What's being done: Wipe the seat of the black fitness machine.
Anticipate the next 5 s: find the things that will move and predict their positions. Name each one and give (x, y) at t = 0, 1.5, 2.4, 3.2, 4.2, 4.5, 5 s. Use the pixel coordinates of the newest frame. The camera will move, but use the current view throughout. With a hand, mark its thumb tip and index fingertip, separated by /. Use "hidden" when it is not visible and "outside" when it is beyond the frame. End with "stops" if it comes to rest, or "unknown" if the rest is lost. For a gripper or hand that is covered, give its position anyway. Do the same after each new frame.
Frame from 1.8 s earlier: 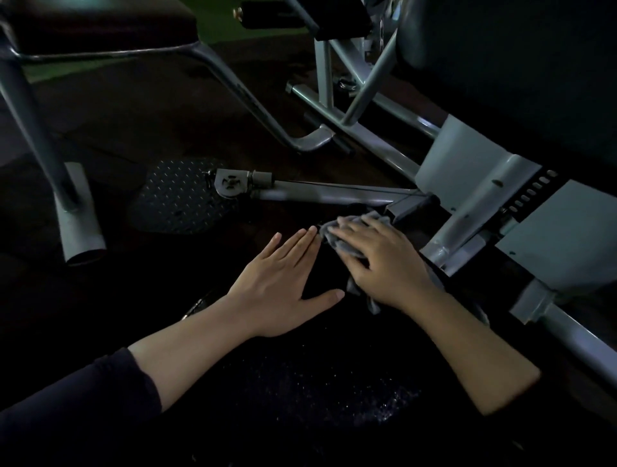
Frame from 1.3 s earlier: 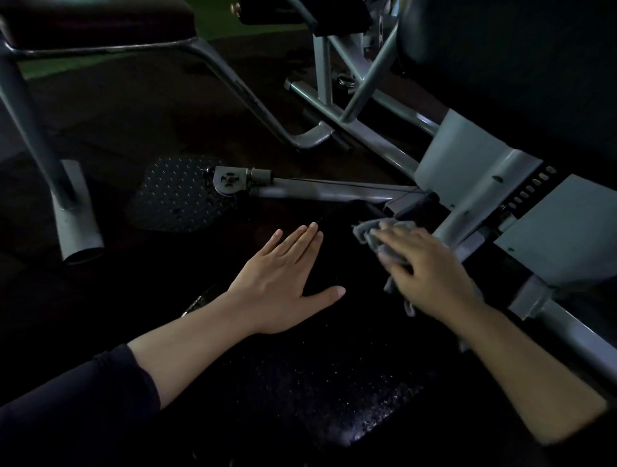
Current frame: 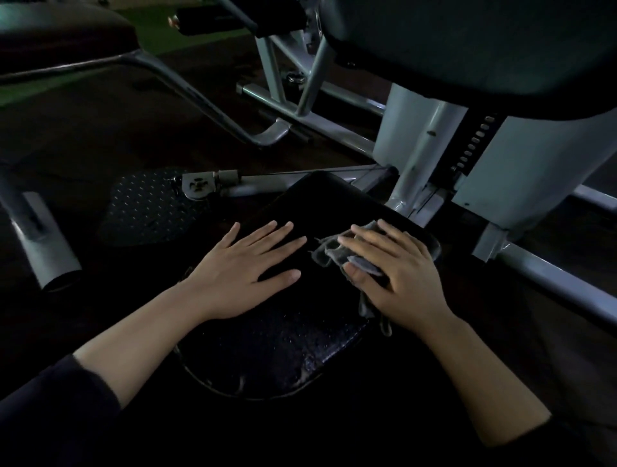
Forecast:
gray cleaning cloth: (362, 262) (346, 295) (296, 240) (275, 238) (300, 196) (275, 234) (268, 225)
left hand: (299, 273)/(307, 233) (295, 269)/(305, 230) (252, 279)/(240, 231) (244, 281)/(228, 231) stops
right hand: (348, 263)/(342, 235) (315, 312)/(310, 288) (269, 232)/(264, 201) (268, 251)/(253, 235) (277, 200)/(268, 187) (266, 249)/(247, 233) (250, 232)/(239, 218)

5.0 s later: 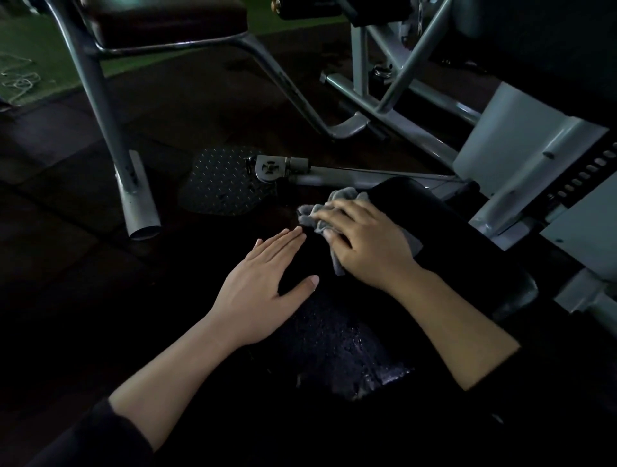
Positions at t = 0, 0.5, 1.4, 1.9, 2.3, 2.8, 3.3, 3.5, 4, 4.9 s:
gray cleaning cloth: (345, 225) (362, 317) (379, 361) (348, 381) (343, 342) (379, 314) (322, 289) (295, 284) (333, 246) (294, 289)
left hand: (317, 275)/(306, 227) (314, 302)/(312, 254) (286, 296)/(306, 262) (280, 292)/(303, 264) (281, 291)/(302, 263) (283, 294)/(297, 259) (273, 300)/(242, 267) (259, 300)/(242, 268) (256, 303)/(243, 270) (253, 304)/(244, 268)
right hand: (326, 229)/(317, 213) (348, 335)/(336, 282) (365, 392)/(349, 325) (341, 410)/(318, 367) (328, 359)/(313, 313) (363, 316)/(342, 292) (306, 310)/(285, 266) (273, 297)/(252, 264) (314, 256)/(302, 228) (275, 301)/(261, 266)

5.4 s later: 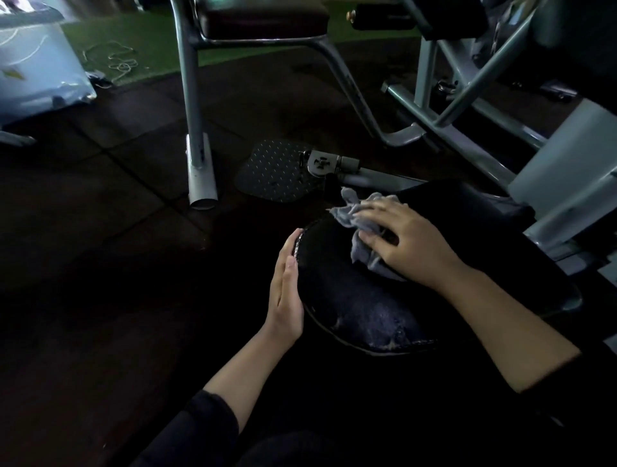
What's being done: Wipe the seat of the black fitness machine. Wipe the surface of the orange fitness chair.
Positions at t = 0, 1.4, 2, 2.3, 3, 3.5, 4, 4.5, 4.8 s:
gray cleaning cloth: (371, 229) (345, 292) (328, 277) (398, 265) (387, 225) (444, 164) hidden hidden hidden
left hand: (295, 254)/(299, 233) (290, 253)/(302, 237) (301, 248)/(308, 240) (295, 248)/(305, 232) (376, 212)/(374, 203) (427, 140)/(417, 143) unknown
right hand: (359, 231)/(351, 211) (333, 304)/(306, 281) (312, 285)/(292, 260) (380, 271)/(360, 251) (387, 216)/(381, 199) (453, 149)/(446, 123) unknown

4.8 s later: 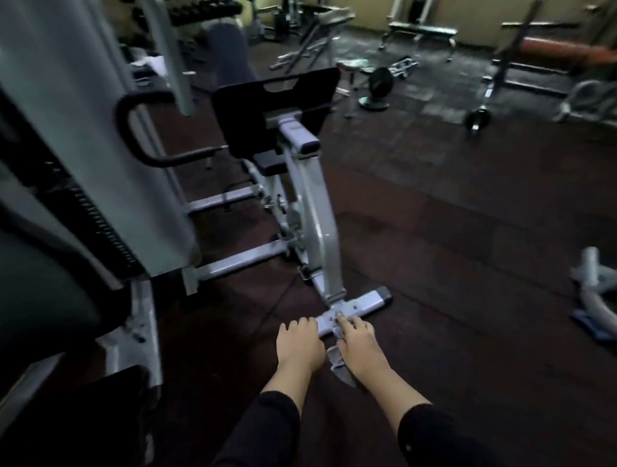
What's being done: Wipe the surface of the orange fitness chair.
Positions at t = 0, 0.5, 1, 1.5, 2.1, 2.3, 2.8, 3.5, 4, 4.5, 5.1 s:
gray cleaning cloth: (340, 351) (472, 343) (491, 245) (500, 192) (485, 138) (467, 121) (425, 88) (358, 69) (311, 69) (279, 85) (262, 118)
left hand: (316, 336)/(312, 321) (457, 318)/(447, 304) (479, 231)/(473, 221) (493, 177)/(487, 170) (478, 129)/(469, 126) (459, 112)/(451, 110) (419, 84)/(412, 83) (352, 69)/(343, 70) (312, 68)/(304, 70) (280, 80)/(272, 84) (264, 118)/(256, 121)
right hand: (338, 335)/(340, 307) (469, 328)/(469, 309) (491, 236)/(493, 227) (501, 186)/(502, 181) (483, 131)/(481, 131) (467, 112)/(461, 118) (425, 84)/(420, 80) (355, 66)/(348, 62) (313, 67)/(306, 70) (279, 85)/(272, 86) (262, 118)/(255, 119)

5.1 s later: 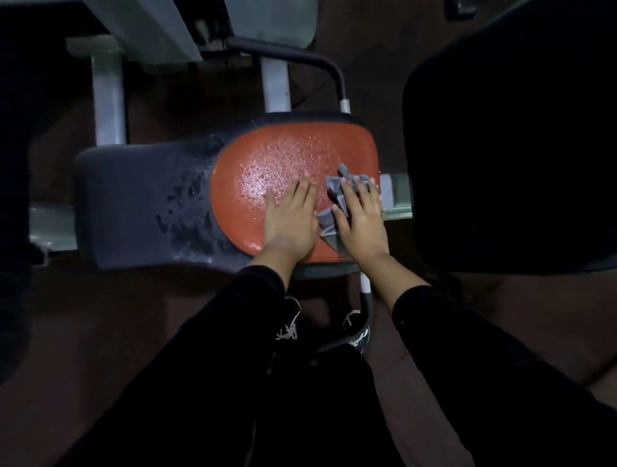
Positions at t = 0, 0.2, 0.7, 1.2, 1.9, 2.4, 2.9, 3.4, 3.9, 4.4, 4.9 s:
gray cleaning cloth: (343, 207) (345, 207) (352, 208) (373, 226) (372, 220) (363, 242) (332, 171) (325, 157) (361, 157) (348, 132) (333, 140)
left hand: (317, 209)/(313, 177) (313, 204)/(313, 176) (310, 207)/(312, 178) (308, 206)/(311, 178) (307, 207)/(311, 177) (307, 206)/(311, 177) (299, 175)/(288, 140) stops
right hand: (335, 204)/(345, 178) (331, 210)/(339, 181) (335, 208)/(348, 183) (368, 232)/(367, 206) (371, 228)/(362, 199) (363, 260)/(348, 229) (324, 182)/(317, 160) (320, 170)/(308, 144) (355, 165)/(353, 141) (345, 131)/(342, 113) (327, 148)/(322, 125)

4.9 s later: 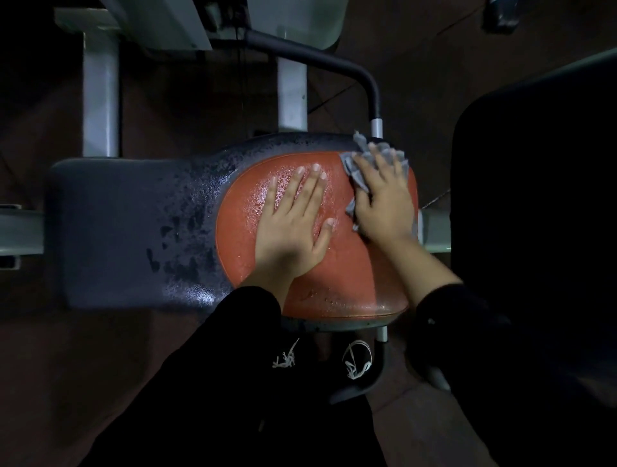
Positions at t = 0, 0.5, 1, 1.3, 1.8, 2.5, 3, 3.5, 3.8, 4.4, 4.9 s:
gray cleaning cloth: (371, 176) (381, 212) (405, 209) (322, 192) (327, 276) (358, 277) (322, 283) (299, 239) (291, 249) (316, 275) (320, 283)
left hand: (326, 216)/(317, 174) (326, 216)/(316, 175) (310, 213)/(301, 174) (269, 206)/(260, 167) (261, 204)/(260, 170) (260, 204)/(261, 169) (260, 205)/(261, 170) (256, 205)/(260, 173) (246, 212)/(253, 180) stops
right hand: (364, 186)/(358, 156) (372, 224)/(370, 192) (408, 201)/(411, 182) (314, 200)/(310, 164) (324, 295)/(304, 267) (354, 294)/(334, 264) (318, 300)/(301, 274) (285, 249)/(281, 216) (270, 255)/(264, 225) (309, 288)/(292, 266) (315, 297)/(297, 275)

